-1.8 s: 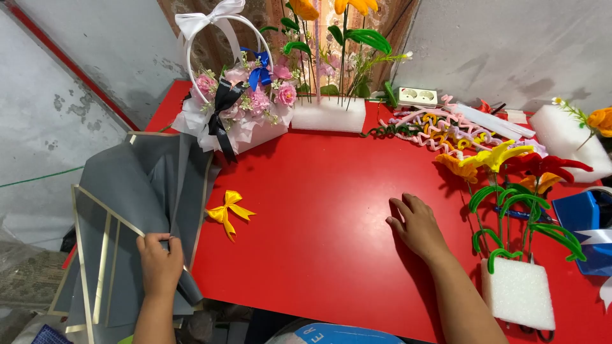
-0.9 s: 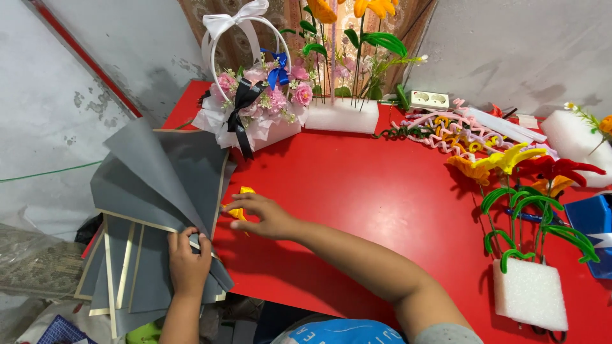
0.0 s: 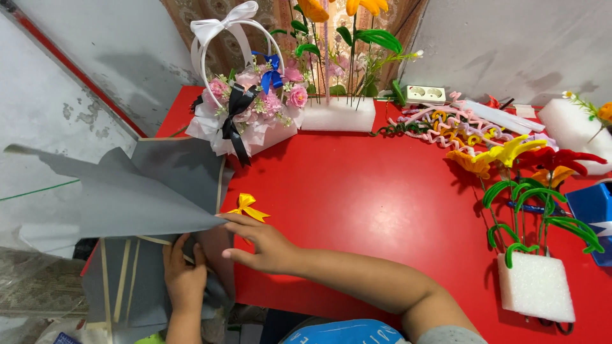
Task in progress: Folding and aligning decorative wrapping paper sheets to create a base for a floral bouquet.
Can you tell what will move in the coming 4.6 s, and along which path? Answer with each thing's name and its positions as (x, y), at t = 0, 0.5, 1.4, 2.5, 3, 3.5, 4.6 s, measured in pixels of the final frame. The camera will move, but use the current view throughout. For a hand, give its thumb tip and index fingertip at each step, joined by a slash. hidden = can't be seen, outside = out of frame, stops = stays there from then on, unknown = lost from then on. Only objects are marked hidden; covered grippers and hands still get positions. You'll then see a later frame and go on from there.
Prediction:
grey gold-edged wrapping sheet: (134, 201) (373, 222) (393, 226) stops
grey gold-edged wrapping sheet: (182, 167) (182, 167) (182, 167) (180, 178) (200, 198) (376, 324) (535, 342)
stack of grey wrapping sheets: (148, 263) (159, 217) (152, 216) (129, 213) (127, 203) (165, 224) (236, 221)
left hand: (197, 246)/(189, 234) (191, 247)/(185, 232) (193, 245)/(191, 230) (192, 250)/(184, 238) (202, 245)/(195, 235) (211, 243)/(210, 228) (339, 239)/(333, 215)
right hand: (225, 255)/(217, 226) (427, 219)/(430, 201) (321, 229)/(310, 216) (187, 228)/(183, 214) (205, 300)/(181, 265) (405, 256)/(403, 231) (438, 307)/(419, 297)

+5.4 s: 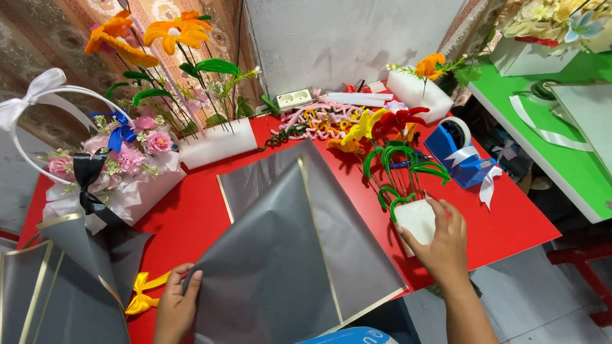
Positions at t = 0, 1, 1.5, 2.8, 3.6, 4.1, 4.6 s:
grey gold-edged wrapping sheet: (339, 225) (339, 225) (339, 225) (363, 221) (391, 240) (256, 306) (158, 257)
grey gold-edged wrapping sheet: (268, 263) (230, 262) (237, 260) (268, 250) (250, 238) stops
white foam block with pipe-cleaner lilies: (419, 218) (439, 222) stops
left hand: (197, 274)/(195, 270) (172, 294)/(167, 284) (182, 300)/(183, 281) (236, 292)/(226, 265) (315, 302)/(304, 259) (212, 301)/(218, 299) (103, 293)/(97, 299)
right hand: (400, 231)/(428, 197) (367, 251)/(383, 225) (387, 239)/(396, 227) (408, 244)/(404, 219) (498, 279)/(515, 283) (383, 309)/(355, 283) (308, 328)/(268, 264)

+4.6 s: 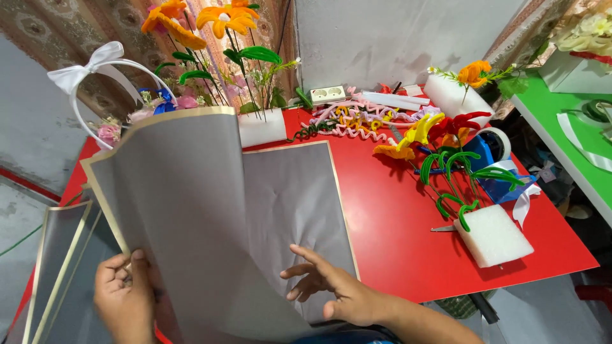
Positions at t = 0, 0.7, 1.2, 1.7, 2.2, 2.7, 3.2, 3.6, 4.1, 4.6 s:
grey gold-edged wrapping sheet: (186, 229) (245, 254) (252, 252) (269, 249) (269, 246) (275, 249) (279, 245) (285, 239) (283, 244) (286, 248)
grey gold-edged wrapping sheet: (298, 210) (316, 206) (341, 223) (358, 229) (354, 221) (350, 218) (356, 226) (361, 225) (360, 230) (361, 231)
left hand: (137, 254)/(131, 259) (167, 241)/(165, 239) (186, 236)/(180, 229) (283, 267)/(271, 221) (297, 280)/(289, 229) (304, 279)/(297, 228) (314, 275)/(303, 225) (319, 274)/(308, 222) (314, 275)/(304, 226) (321, 273)/(307, 227)
right hand: (330, 312)/(294, 247) (326, 272)/(324, 241) (380, 262)/(373, 229) (388, 279)/(395, 257) (349, 280)/(348, 245) (354, 262)/(352, 240) (322, 209)/(320, 187) (334, 209)/(328, 189) (338, 212)/(336, 197) (336, 204)/(335, 190)

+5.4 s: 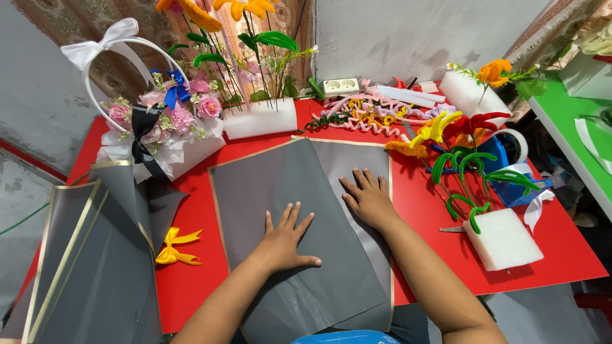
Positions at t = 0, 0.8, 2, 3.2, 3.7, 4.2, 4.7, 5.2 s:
grey gold-edged wrapping sheet: (292, 239) (297, 236) (301, 230) stops
left hand: (322, 264)/(311, 216) (328, 260)/(317, 214) (309, 254)/(302, 212) (306, 257)/(295, 211) stops

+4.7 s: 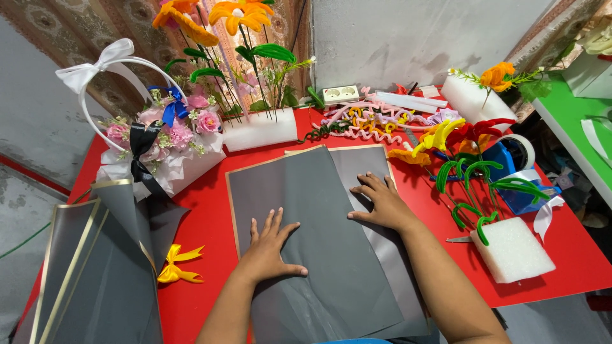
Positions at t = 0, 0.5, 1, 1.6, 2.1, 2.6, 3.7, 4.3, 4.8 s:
grey gold-edged wrapping sheet: (306, 245) (305, 244) (305, 244) (305, 244) (306, 244) (306, 244) (308, 244) (306, 241) (308, 230)
grey gold-edged wrapping sheet: (375, 231) (375, 232) (376, 232) (376, 232) (377, 233) (377, 233) (377, 233) (378, 225) (380, 216)
left hand: (309, 276)/(299, 227) (309, 275)/(298, 226) (307, 275)/(297, 222) (307, 276)/(296, 221) (310, 275)/(297, 221) (311, 275)/(297, 221) (312, 276)/(297, 222) (294, 228)/(289, 208) (298, 228)/(289, 207)

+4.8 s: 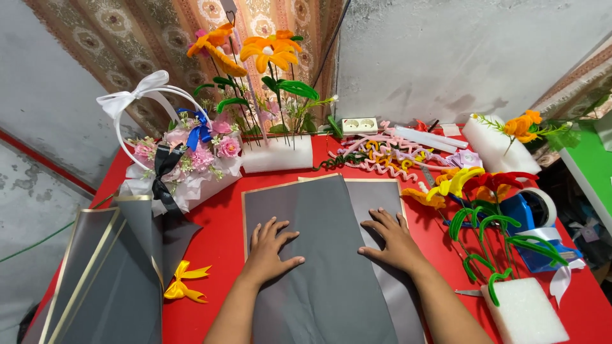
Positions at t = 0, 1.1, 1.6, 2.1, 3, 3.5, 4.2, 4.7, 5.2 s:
grey gold-edged wrapping sheet: (314, 263) (314, 277) (315, 274) (317, 272) (315, 276) (316, 277) (319, 274) stops
grey gold-edged wrapping sheet: (387, 258) (389, 271) (390, 271) (392, 270) (384, 267) (386, 266) (390, 272) stops
left hand: (303, 260)/(297, 236) (306, 276)/(297, 241) (306, 281)/(298, 241) (308, 278)/(300, 237) (306, 282)/(298, 242) (310, 282)/(301, 242) stops

